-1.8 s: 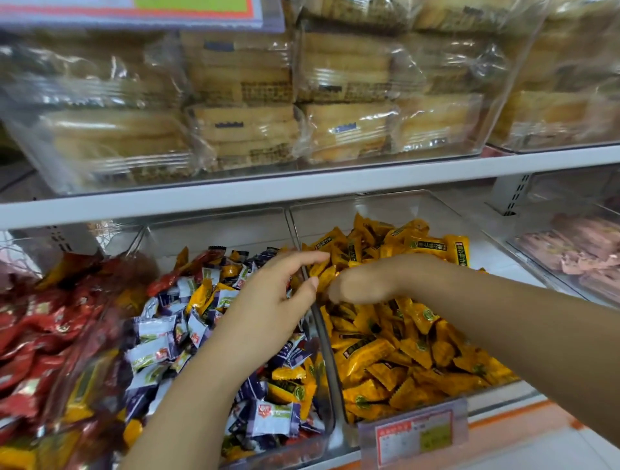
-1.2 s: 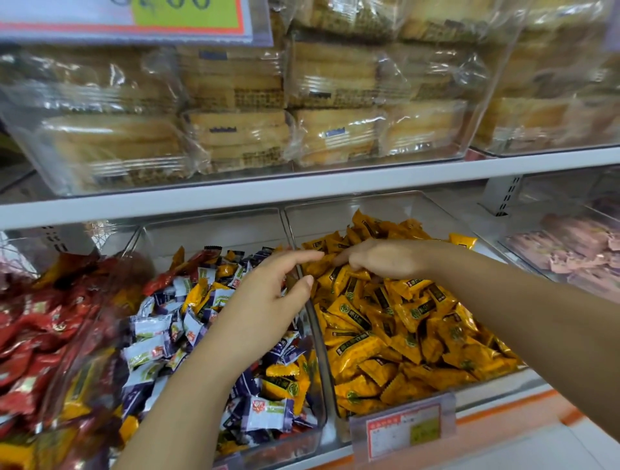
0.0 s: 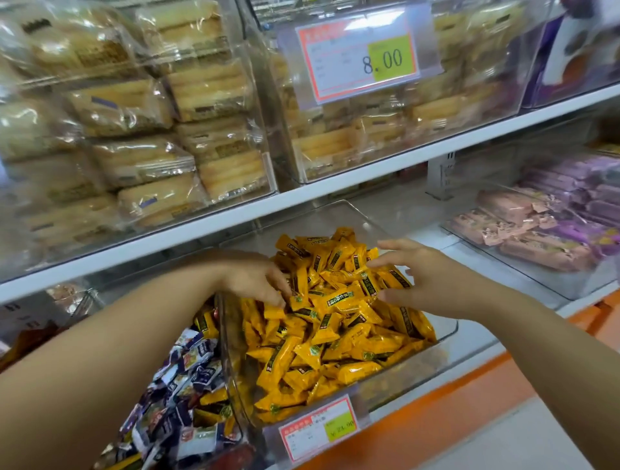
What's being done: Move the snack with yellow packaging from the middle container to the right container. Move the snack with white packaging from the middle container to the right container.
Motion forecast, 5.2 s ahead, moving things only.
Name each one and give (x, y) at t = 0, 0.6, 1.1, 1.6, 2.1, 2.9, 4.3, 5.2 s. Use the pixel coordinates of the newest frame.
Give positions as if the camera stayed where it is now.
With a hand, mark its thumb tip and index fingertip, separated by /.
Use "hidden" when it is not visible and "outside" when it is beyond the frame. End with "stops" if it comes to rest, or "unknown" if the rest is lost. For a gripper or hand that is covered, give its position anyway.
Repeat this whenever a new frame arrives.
yellow snack packet with black label: hidden hidden hidden hidden hidden hidden (144, 379) (69, 442)
left hand: (287, 304)/(298, 293) (336, 303)/(348, 276) (289, 309)/(305, 293) (288, 306)/(299, 282) (242, 332)/(260, 305) outside/(26, 418) outside/(85, 443) (41, 443)/(26, 452)
right hand: (373, 294)/(358, 262) (377, 285)/(358, 263) (375, 289)/(356, 267) (343, 307)/(322, 281) (307, 299)/(301, 277) (107, 454)/(99, 416) (119, 393)/(128, 349) (87, 444)/(39, 408)

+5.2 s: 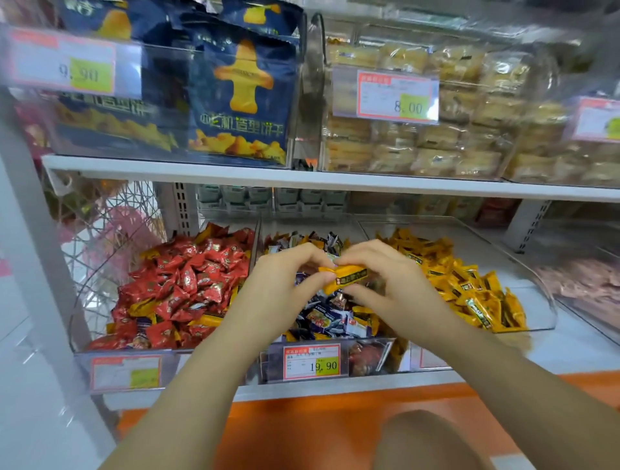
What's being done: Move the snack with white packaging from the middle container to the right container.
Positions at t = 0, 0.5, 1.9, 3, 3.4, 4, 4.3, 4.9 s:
yellow snack packet with black label: (346, 278) (392, 250) hidden hidden hidden hidden hidden hidden
yellow snack packet: (307, 246) (307, 246) (323, 245) hidden hidden hidden hidden hidden
long yellow snack packet: (288, 330) (288, 330) (288, 330) (278, 321) (284, 321) (314, 296) (369, 249) hidden
left hand: (333, 272)/(339, 270) (278, 263)/(286, 250) (262, 269)/(270, 255) (256, 273)/(267, 260) (257, 274)/(268, 260) (257, 272)/(267, 258) (277, 266)/(286, 254) (377, 314)/(384, 296)
right hand: (340, 288)/(325, 254) (378, 250)/(373, 235) (322, 249)/(321, 238) (267, 331)/(254, 296) (275, 330)/(257, 298) (302, 304)/(302, 290) (364, 255)/(373, 245) (382, 286)/(361, 275)

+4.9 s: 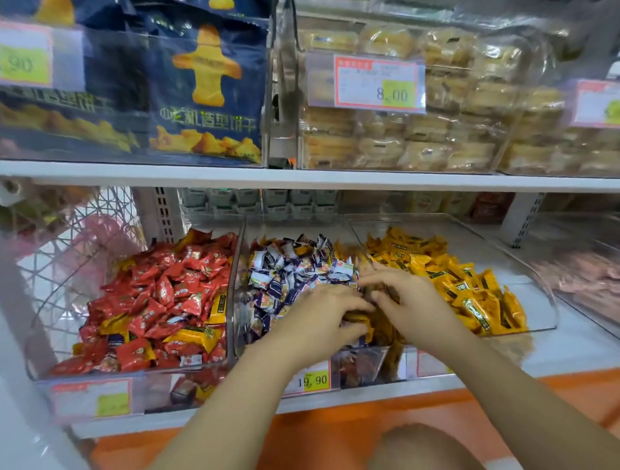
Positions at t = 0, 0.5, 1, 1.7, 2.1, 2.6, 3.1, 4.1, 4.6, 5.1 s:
bunch of yellow snack packets: (360, 325) (360, 325) (365, 329) (363, 325) (340, 286) (344, 270) hidden hidden hidden hidden
red wrapped candy: hidden hidden hidden hidden (353, 329) (353, 329) (344, 324) (327, 316) (208, 246) hidden
left hand: (369, 322)/(377, 302) (333, 320)/(341, 294) (362, 330)/(375, 307) (363, 331)/(372, 312) (343, 294)/(340, 281) (332, 262)/(333, 252) (428, 231)/(419, 201) (328, 320)/(329, 309) (214, 245)/(209, 228) (245, 271)/(255, 258)
right hand: (374, 291)/(352, 280) (370, 289)/(354, 277) (373, 296)/(356, 282) (376, 297)/(358, 284) (381, 282)/(364, 267) (352, 272)/(342, 247) (447, 244)/(447, 216) (367, 277)/(348, 264) (347, 280)/(331, 269) (304, 296)/(286, 287)

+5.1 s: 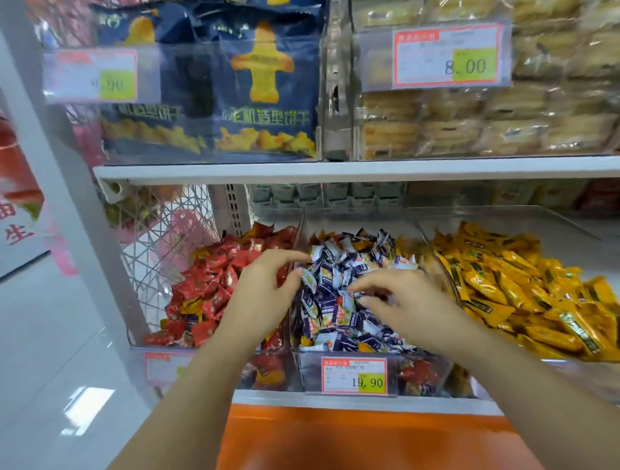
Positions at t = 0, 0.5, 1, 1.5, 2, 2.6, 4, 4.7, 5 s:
small yellow snack packet: (306, 342) (306, 342) (306, 342) (300, 324) (428, 229) hidden hidden hidden hidden
left hand: (299, 265)/(310, 251) (299, 266)/(308, 255) (299, 266)/(308, 255) (271, 260)/(283, 250) (293, 258)/(305, 248) (292, 266)/(304, 256) (298, 264)/(309, 254) (297, 265)/(307, 252) (280, 259)/(292, 247)
right hand: (358, 293)/(339, 282) (332, 317)/(314, 294) (365, 301)/(348, 287) (297, 311)/(300, 315) (438, 232)/(437, 233) (348, 331)/(337, 336) (374, 262)/(371, 233) (325, 282)/(313, 264) (324, 271)/(317, 262)

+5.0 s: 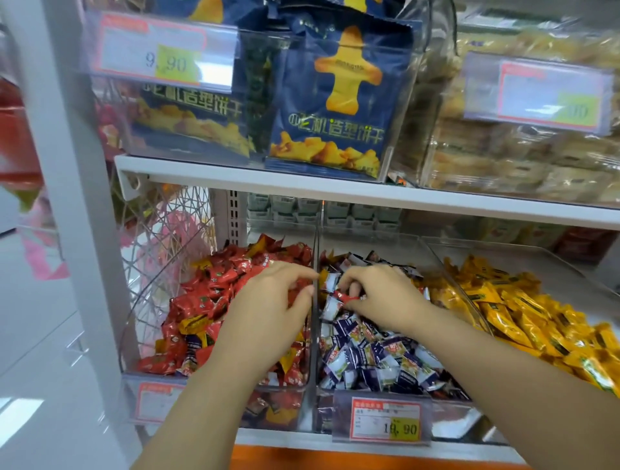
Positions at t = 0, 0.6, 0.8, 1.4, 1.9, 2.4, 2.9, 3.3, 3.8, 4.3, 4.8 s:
red wrapped candy: (344, 297) (280, 275) (282, 274) hidden hidden hidden hidden hidden hidden hidden hidden
yellow snack packet: (324, 278) (326, 279) (327, 282) (428, 257) hidden hidden hidden hidden hidden hidden hidden
left hand: (310, 282)/(322, 270) (275, 266)/(289, 256) (279, 267)/(292, 258) (336, 273)/(346, 261) (416, 309)/(428, 300) (423, 349)/(423, 348) (424, 350)/(423, 345) (454, 422)/(454, 382) (460, 436)/(460, 386) (463, 443)/(460, 406) (465, 449)/(445, 385)
right hand: (343, 296)/(336, 286) (320, 274)/(318, 248) (317, 293)/(314, 267) (423, 258)/(426, 239) (455, 307)/(444, 291) (462, 315)/(445, 298) (464, 321)/(446, 299) (482, 351)/(454, 321) (513, 412)/(472, 359) (528, 441)/(492, 359) (524, 433)/(488, 357)

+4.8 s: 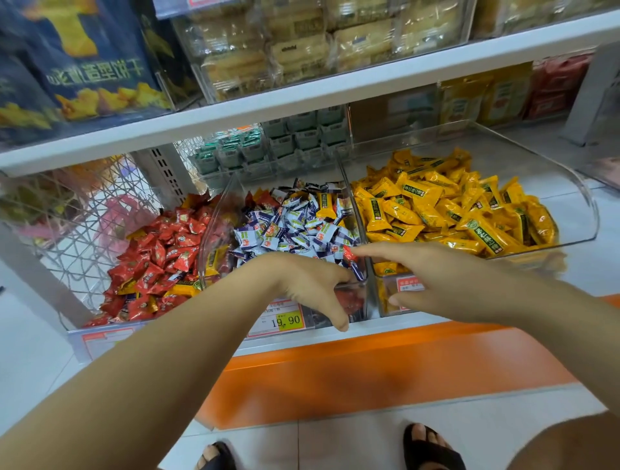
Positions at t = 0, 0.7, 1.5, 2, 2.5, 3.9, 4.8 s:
bunch of red wrapped candies: (349, 300) (328, 273) (270, 225) (200, 206) hidden hidden hidden
small red wrapped candy: hidden hidden (339, 301) (339, 301) (339, 301) hidden (349, 272)
left hand: (351, 323)/(354, 278) (331, 287)/(356, 266) (275, 219)/(281, 196) (194, 209)/(202, 186) (344, 263)/(353, 244) (357, 303)/(354, 279) (350, 281)/(348, 263)
right hand: (382, 297)/(341, 243) (351, 267)/(328, 225) (335, 249)/(313, 232) (321, 240)/(305, 221) (360, 228)/(337, 212) (342, 240)/(321, 226) (340, 242)/(314, 228)

